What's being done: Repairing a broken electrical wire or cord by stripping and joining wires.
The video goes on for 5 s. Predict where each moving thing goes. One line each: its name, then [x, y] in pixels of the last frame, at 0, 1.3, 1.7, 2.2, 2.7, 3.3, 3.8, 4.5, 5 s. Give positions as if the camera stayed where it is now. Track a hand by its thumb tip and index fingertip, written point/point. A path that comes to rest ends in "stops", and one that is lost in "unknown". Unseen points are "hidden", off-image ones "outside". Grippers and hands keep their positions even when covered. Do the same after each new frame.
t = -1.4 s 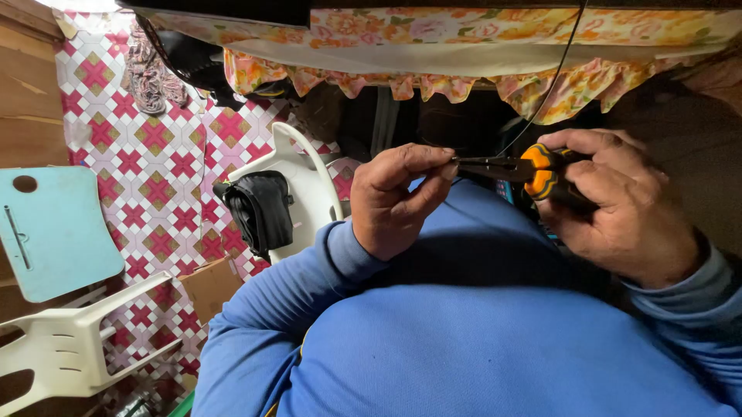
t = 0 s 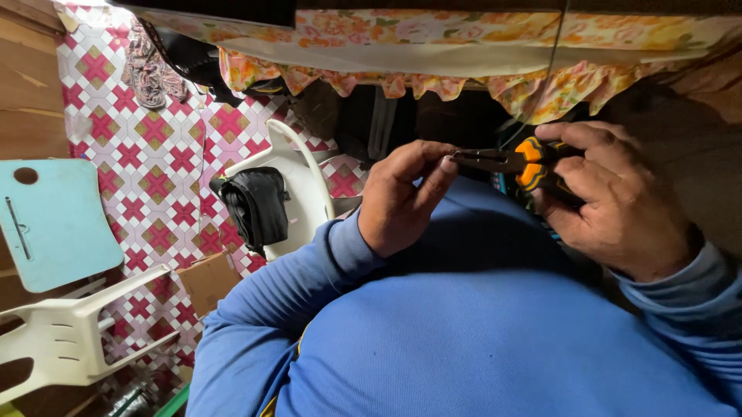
orange and black needle-nose pliers: [529, 162] [565, 147] [528, 158] [517, 168] [531, 165] [529, 171] [541, 148] [539, 166] [539, 171]
thin black electrical wire: [518, 130] [478, 95] [524, 84] [526, 132] [545, 130] [509, 128] [513, 129] [519, 125] [523, 143]
left hand: [449, 163]/[456, 154] [472, 144]/[473, 135] [439, 168]/[435, 155] [430, 178]/[427, 165] [437, 171]/[436, 167] [438, 176]/[436, 178] [460, 171]/[456, 168] [468, 195]/[467, 180] [452, 175]/[451, 163]
right hand: [534, 193]/[550, 176] [572, 176]/[592, 159] [536, 184]/[556, 166] [533, 197]/[539, 177] [551, 188]/[570, 176] [536, 202]/[542, 172] [541, 179]/[559, 163] [548, 180]/[574, 158] [538, 199]/[566, 180]

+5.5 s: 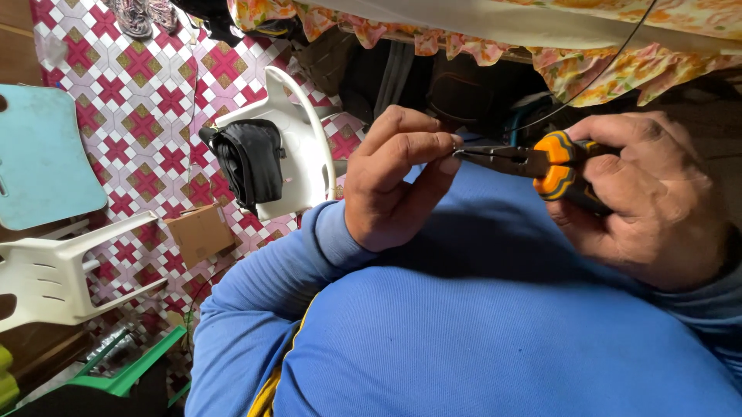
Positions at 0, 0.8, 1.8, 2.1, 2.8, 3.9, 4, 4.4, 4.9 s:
thin black electrical wire: [529, 126] [526, 132] [509, 146] [510, 141] [535, 131] [614, 38] [539, 91] [522, 91] [515, 93]
left hand: [448, 156]/[449, 143] [465, 145]/[465, 122] [426, 112]/[438, 102] [431, 116]/[445, 92] [433, 105]/[444, 92] [447, 142]/[445, 128] [448, 145]/[446, 133] [460, 181]/[456, 169] [458, 192]/[454, 181]
right hand: [552, 199]/[580, 180] [573, 4]/outside unknown

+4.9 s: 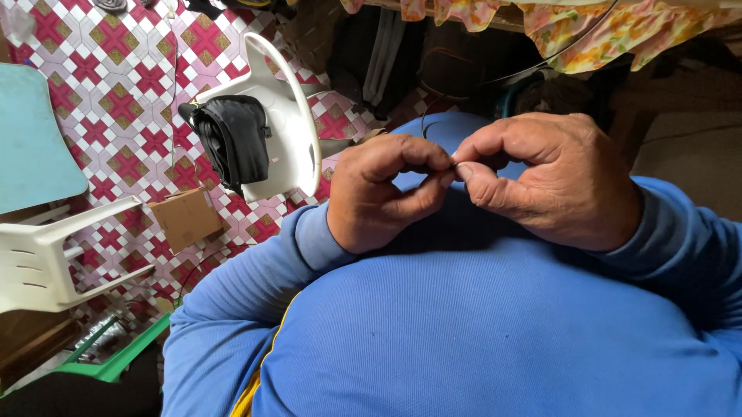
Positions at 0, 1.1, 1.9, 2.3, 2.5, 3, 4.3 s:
thin black electrical wire: [510, 75] [496, 70] [498, 92] [513, 95] [514, 99] [509, 94] [627, 48]
left hand: [447, 180]/[443, 169] [439, 198]/[437, 186] [441, 197]/[436, 183] [445, 186]/[442, 164] [448, 184]/[442, 164] [444, 177]/[429, 172] [407, 130]/[409, 117]
right hand: [463, 176]/[463, 158] [453, 191]/[458, 179] [461, 178]/[456, 162] [453, 172]/[453, 156] [451, 177]/[451, 164] [442, 189]/[446, 172] [420, 136]/[424, 109]

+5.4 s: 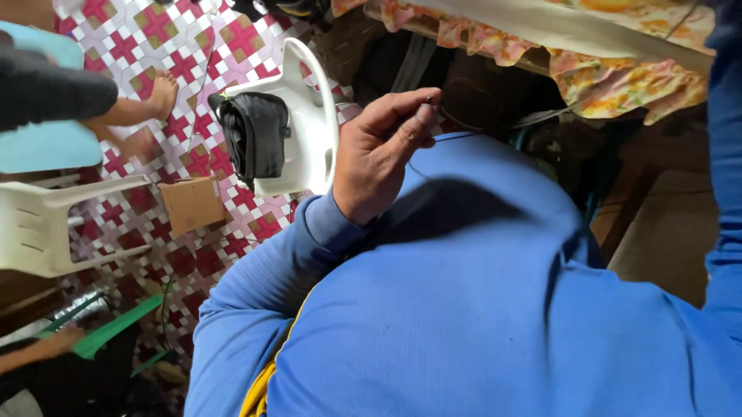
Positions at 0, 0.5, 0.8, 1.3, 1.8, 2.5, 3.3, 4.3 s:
orange and black needle-nose pliers: hidden hidden hidden [530, 132] [519, 150] [520, 152] [521, 162] [507, 184]
thin black electrical wire: [504, 129] [509, 135] [512, 132] [463, 144] [454, 146] [457, 143] [567, 121] [520, 156]
left hand: [421, 119]/[433, 97] [406, 119]/[408, 103] [406, 118]/[405, 106] [411, 135]/[413, 127] [438, 148]/[437, 137] [438, 145]/[436, 135] [434, 153]/[433, 141] [443, 147]/[437, 139]

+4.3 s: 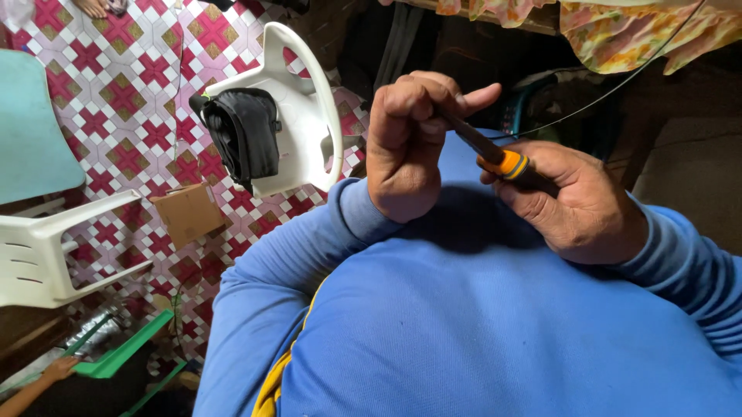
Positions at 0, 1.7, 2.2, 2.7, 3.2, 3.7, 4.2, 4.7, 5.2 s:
thin black electrical wire: [522, 133] [526, 149] [506, 110] [466, 134] [475, 143] [461, 138] stops
left hand: [442, 129]/[438, 119] [418, 83]/[434, 70] [370, 46]/[384, 21] [427, 75]/[440, 63] [408, 65]/[417, 59] [368, 61]/[372, 56] [409, 85]/[404, 54] [432, 104]/[443, 88] [407, 90]/[409, 78]
right hand: [504, 194]/[488, 176] outside [521, 37]/[529, 16] [460, 71]/[455, 51] [471, 56]/[473, 57] [490, 45]/[498, 51] [496, 44]/[498, 37] [480, 79]/[479, 64] [465, 92]/[441, 75]

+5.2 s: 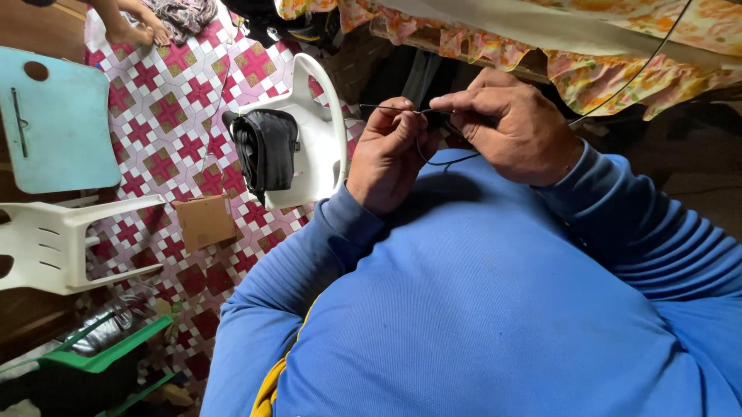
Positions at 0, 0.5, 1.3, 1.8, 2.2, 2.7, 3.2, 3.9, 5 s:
thin black electrical wire: [454, 161] [451, 161] [457, 161] [464, 159] [464, 160] [454, 169] [455, 115] [488, 147] [484, 163]
left hand: [405, 117]/[408, 107] [396, 112]/[398, 103] [406, 114]/[408, 102] [442, 142]/[432, 100] [443, 145]/[425, 102] [434, 143]/[413, 110] [443, 134]/[432, 76] [461, 134]/[463, 118] [445, 117]/[463, 118]
right hand: [457, 122]/[435, 106] [456, 130]/[433, 113] [478, 115]/[461, 104] [488, 115]/[469, 104] [460, 136]/[457, 116] [455, 148]/[453, 131] [464, 139]/[455, 118] [492, 99]/[482, 100] [471, 126]/[488, 105]

